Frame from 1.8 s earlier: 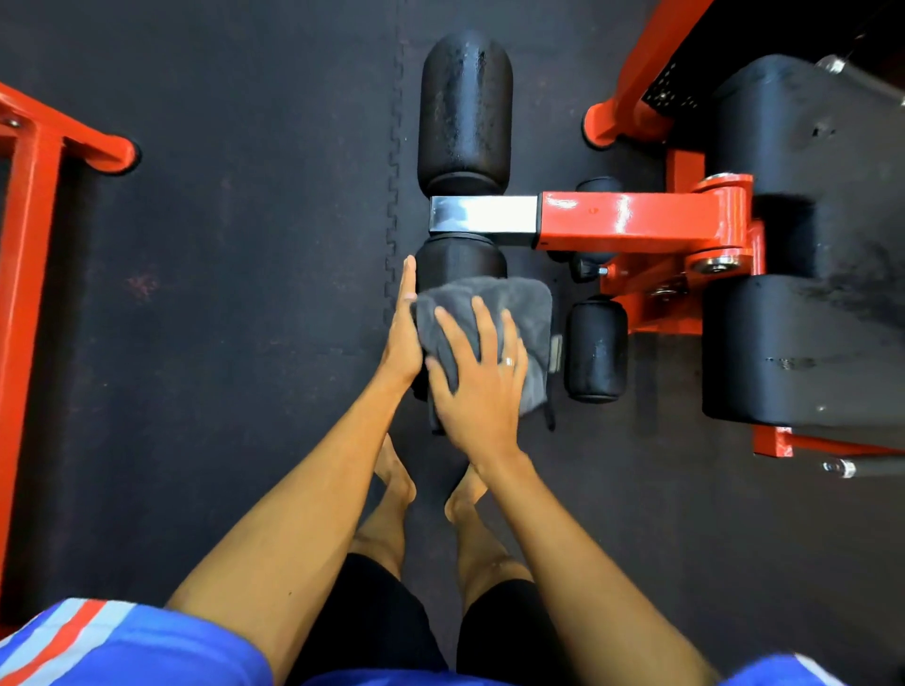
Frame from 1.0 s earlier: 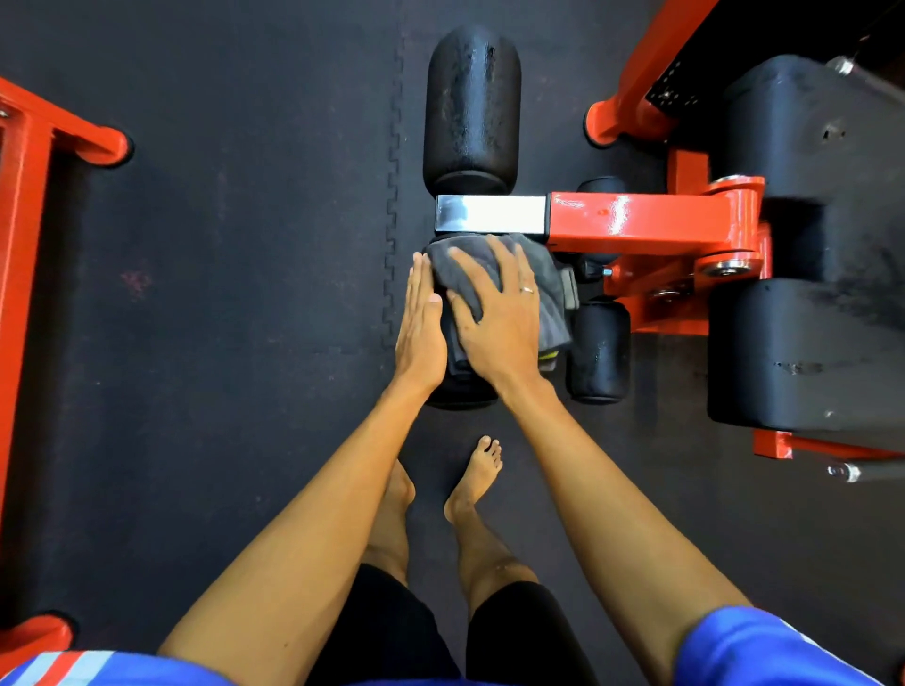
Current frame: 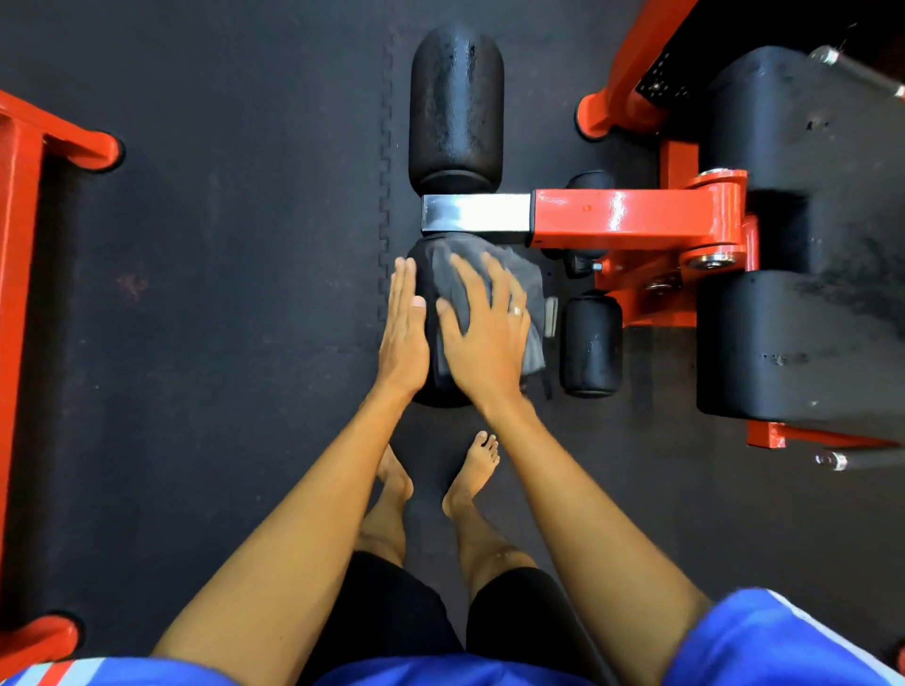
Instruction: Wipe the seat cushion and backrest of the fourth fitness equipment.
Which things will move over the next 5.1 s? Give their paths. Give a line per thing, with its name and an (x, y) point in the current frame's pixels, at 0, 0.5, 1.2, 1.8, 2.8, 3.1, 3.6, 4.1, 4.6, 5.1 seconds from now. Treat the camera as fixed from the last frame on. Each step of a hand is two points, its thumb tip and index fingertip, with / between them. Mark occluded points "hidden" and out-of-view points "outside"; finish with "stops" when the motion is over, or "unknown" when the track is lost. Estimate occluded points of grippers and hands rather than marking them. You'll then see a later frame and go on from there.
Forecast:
grey cleaning cloth with yellow underside: (488, 300) (495, 288) (489, 296) (487, 291) (483, 303) (491, 352) (480, 361) (493, 297) (487, 300) (502, 379)
left hand: (419, 302)/(408, 270) (428, 305)/(420, 275) (425, 316)/(416, 285) (415, 297)/(412, 273) (410, 303)/(402, 275) (420, 299)/(414, 269) (403, 286)/(406, 267) (413, 290)/(408, 269) (416, 293)/(410, 270) (453, 333)/(456, 305)
right hand: (448, 309)/(458, 269) (449, 257)/(455, 222) (448, 288)/(458, 248) (441, 277)/(443, 241) (477, 268)/(500, 235) (455, 341)/(465, 303) (437, 368)/(447, 326) (455, 272)/(467, 236) (436, 275)/(437, 241) (501, 364)/(506, 312)

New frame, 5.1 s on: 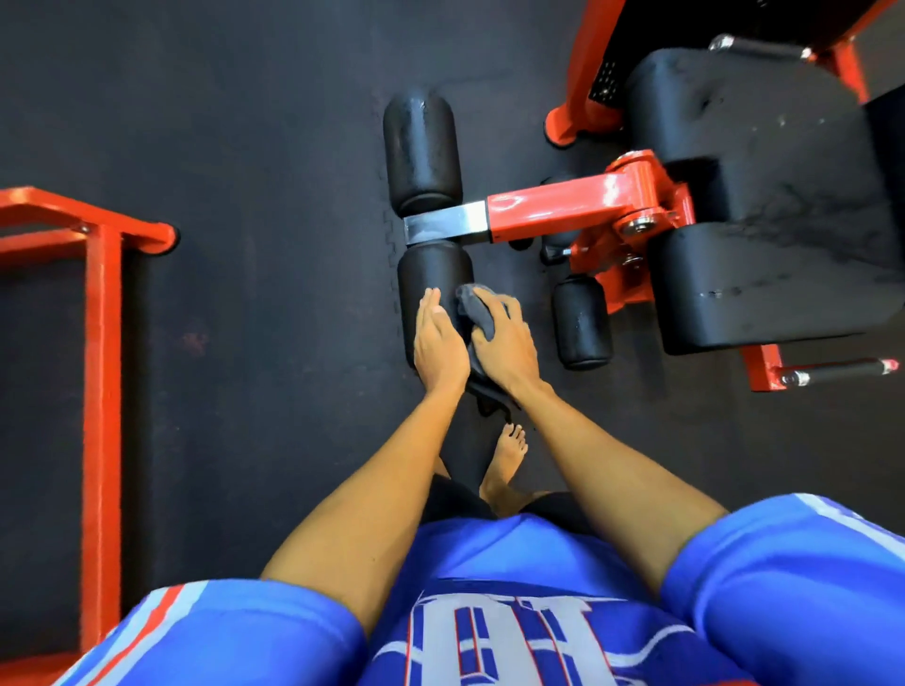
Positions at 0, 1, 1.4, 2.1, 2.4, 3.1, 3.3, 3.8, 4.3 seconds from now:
grey cleaning cloth with yellow underside: (482, 344) (612, 347) (596, 311) stops
left hand: (433, 310)/(436, 291) (563, 311)/(566, 307) (556, 305)/(551, 301) (568, 300)/(555, 302) (572, 298)/(559, 297) (561, 305)/(579, 302) (561, 303)/(583, 304) (562, 301)/(569, 301) (558, 311)/(559, 313)
right hand: (479, 332)/(476, 291) (599, 350)/(610, 317) (574, 309)/(594, 280) (580, 327)/(591, 301) (580, 309)/(586, 286) (575, 303)/(580, 280) (577, 328)/(581, 299) (584, 287)/(594, 273) (594, 296)/(611, 287)

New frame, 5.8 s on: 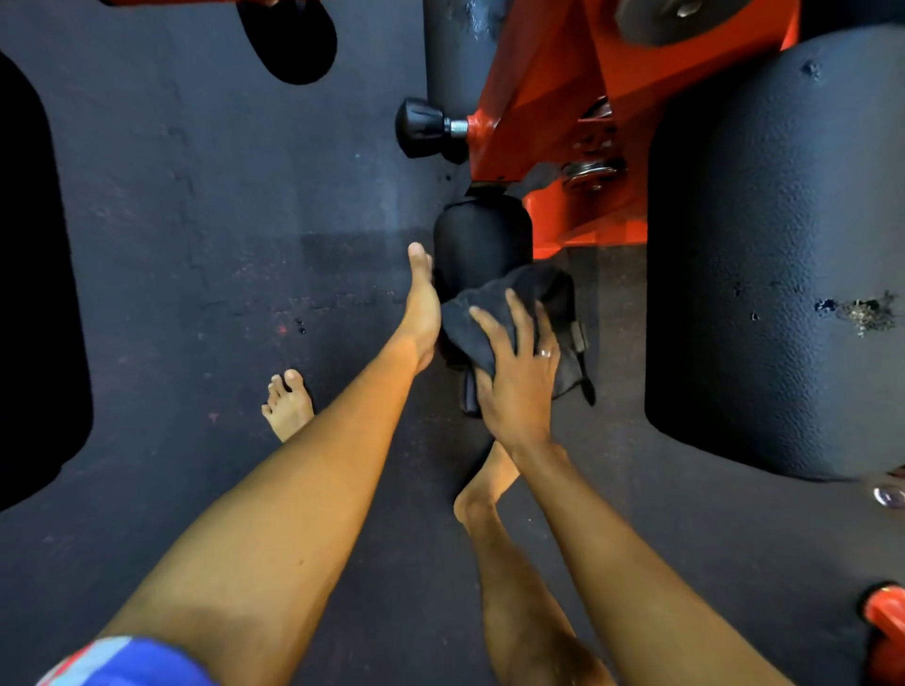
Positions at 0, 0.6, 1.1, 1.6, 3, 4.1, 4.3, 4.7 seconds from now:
grey cleaning cloth with yellow underside: (512, 332) (514, 333) (515, 278) (518, 276) (516, 287) (517, 278) stops
left hand: (418, 246)/(462, 254) (414, 241)/(449, 252) (426, 251)/(454, 254) (433, 237)/(445, 248) (417, 250)/(440, 259) (423, 245)/(446, 247) (434, 247)/(454, 250) (438, 248)/(475, 259)
right hand: (482, 361)/(480, 306) (486, 362)/(484, 309) (482, 286)/(492, 236) (480, 236)/(500, 202) (485, 284)/(492, 232) (470, 264)/(469, 217) (507, 223)/(536, 206) (495, 231)/(533, 206)

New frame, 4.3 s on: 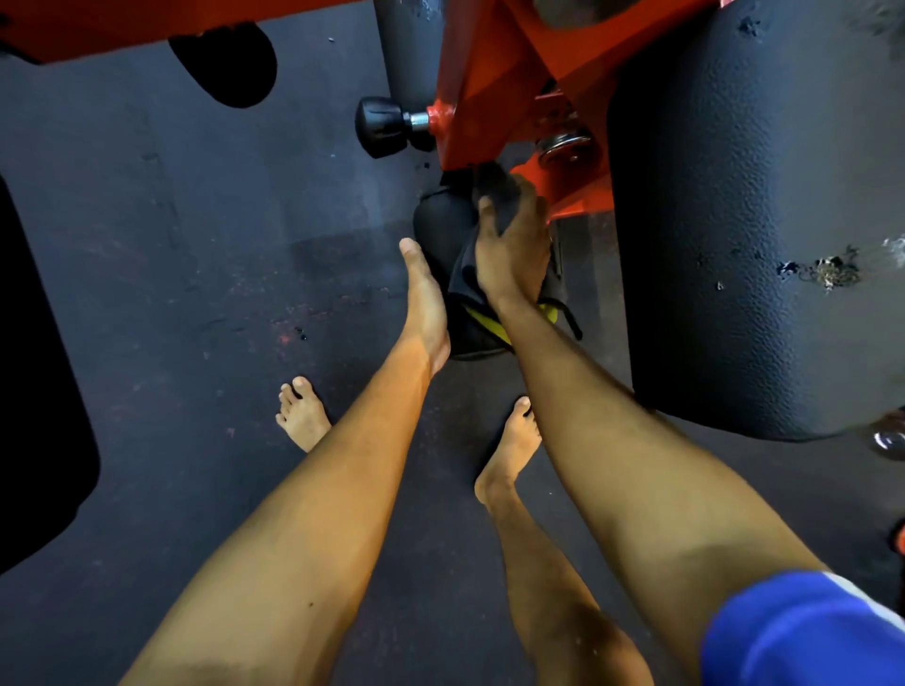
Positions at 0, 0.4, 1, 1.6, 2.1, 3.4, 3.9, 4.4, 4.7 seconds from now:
grey cleaning cloth with yellow underside: (499, 257) (500, 262) (487, 380) (359, 539) hidden hidden hidden hidden hidden
left hand: (412, 245)/(434, 243) (416, 245)/(457, 249) (458, 341)/(460, 333) (296, 600)/(315, 467) unknown
right hand: (483, 209)/(512, 187) (471, 219)/(507, 188) (491, 344)/(513, 301) (360, 441)/(485, 376) unknown

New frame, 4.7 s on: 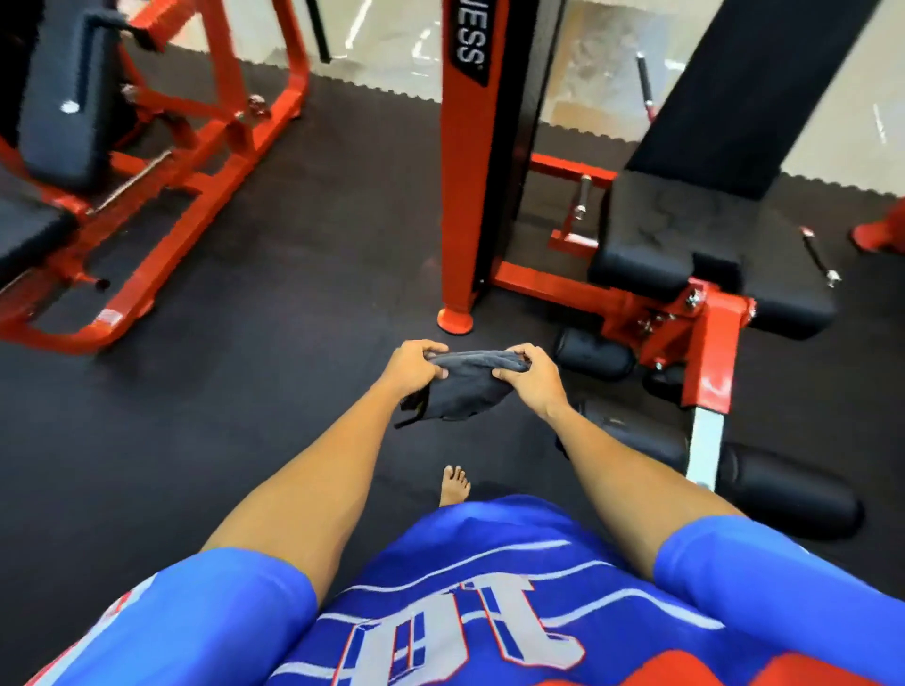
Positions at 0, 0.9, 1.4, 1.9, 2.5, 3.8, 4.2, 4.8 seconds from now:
grey cleaning cloth with yellow underside: (464, 382) (550, 372) (558, 441) (585, 477) (630, 458) (654, 476) (659, 469) (657, 464)
left hand: (440, 378)/(444, 356) (541, 353)/(551, 346) (561, 440)/(561, 444) (625, 426)/(628, 432) (635, 419)/(655, 440) (638, 431)/(668, 435) (641, 431)/(669, 434) (639, 426)/(662, 423)
right hand: (493, 376)/(503, 358) (584, 381)/(606, 409) (580, 453)/(575, 456) (612, 505)/(602, 501) (645, 455)/(637, 468) (668, 454)/(691, 477) (669, 457)/(691, 484) (676, 446)/(698, 463)

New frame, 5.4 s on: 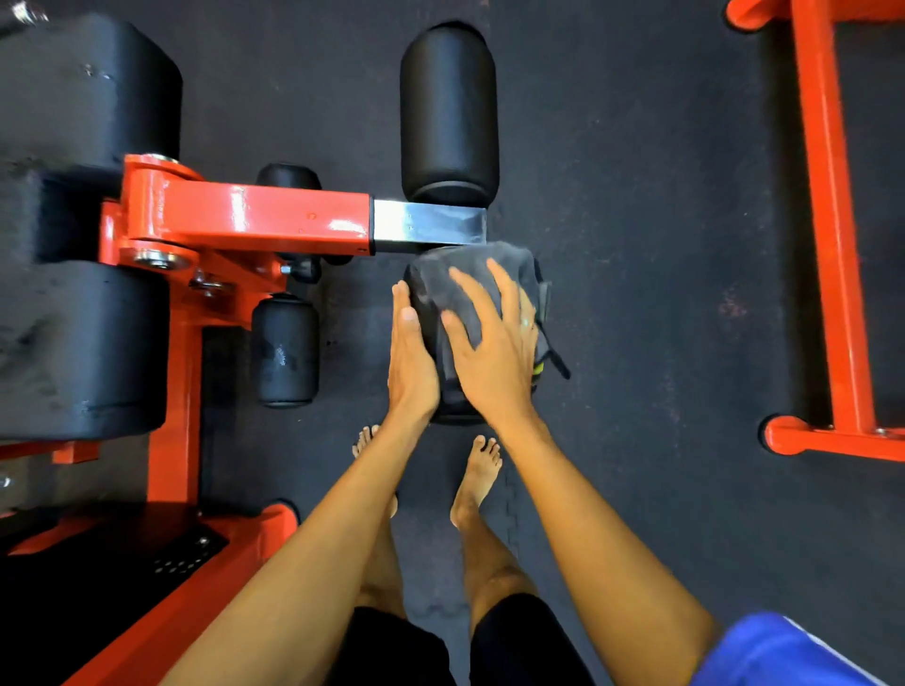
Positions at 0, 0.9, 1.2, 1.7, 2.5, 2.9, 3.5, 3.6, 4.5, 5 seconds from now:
grey cleaning cloth with yellow underside: (484, 311) (491, 356) (488, 313) (478, 358) (502, 309) (489, 292) (487, 300) (490, 324) (486, 360) (487, 325)
left hand: (414, 310)/(403, 287) (436, 317)/(411, 280) (424, 321)/(402, 285) (427, 310)/(405, 275) (449, 326)/(402, 286) (441, 327)/(401, 289) (440, 313)/(399, 284) (441, 304)/(400, 281) (424, 304)/(399, 282) (435, 308)/(402, 276)
right hand: (450, 310)/(456, 272) (481, 326)/(492, 289) (475, 300)/(493, 262) (465, 307)/(468, 271) (485, 278)/(510, 256) (475, 259)/(493, 244) (476, 297)/(500, 264) (477, 321)/(498, 282) (460, 358)/(482, 311) (469, 319)/(503, 274)

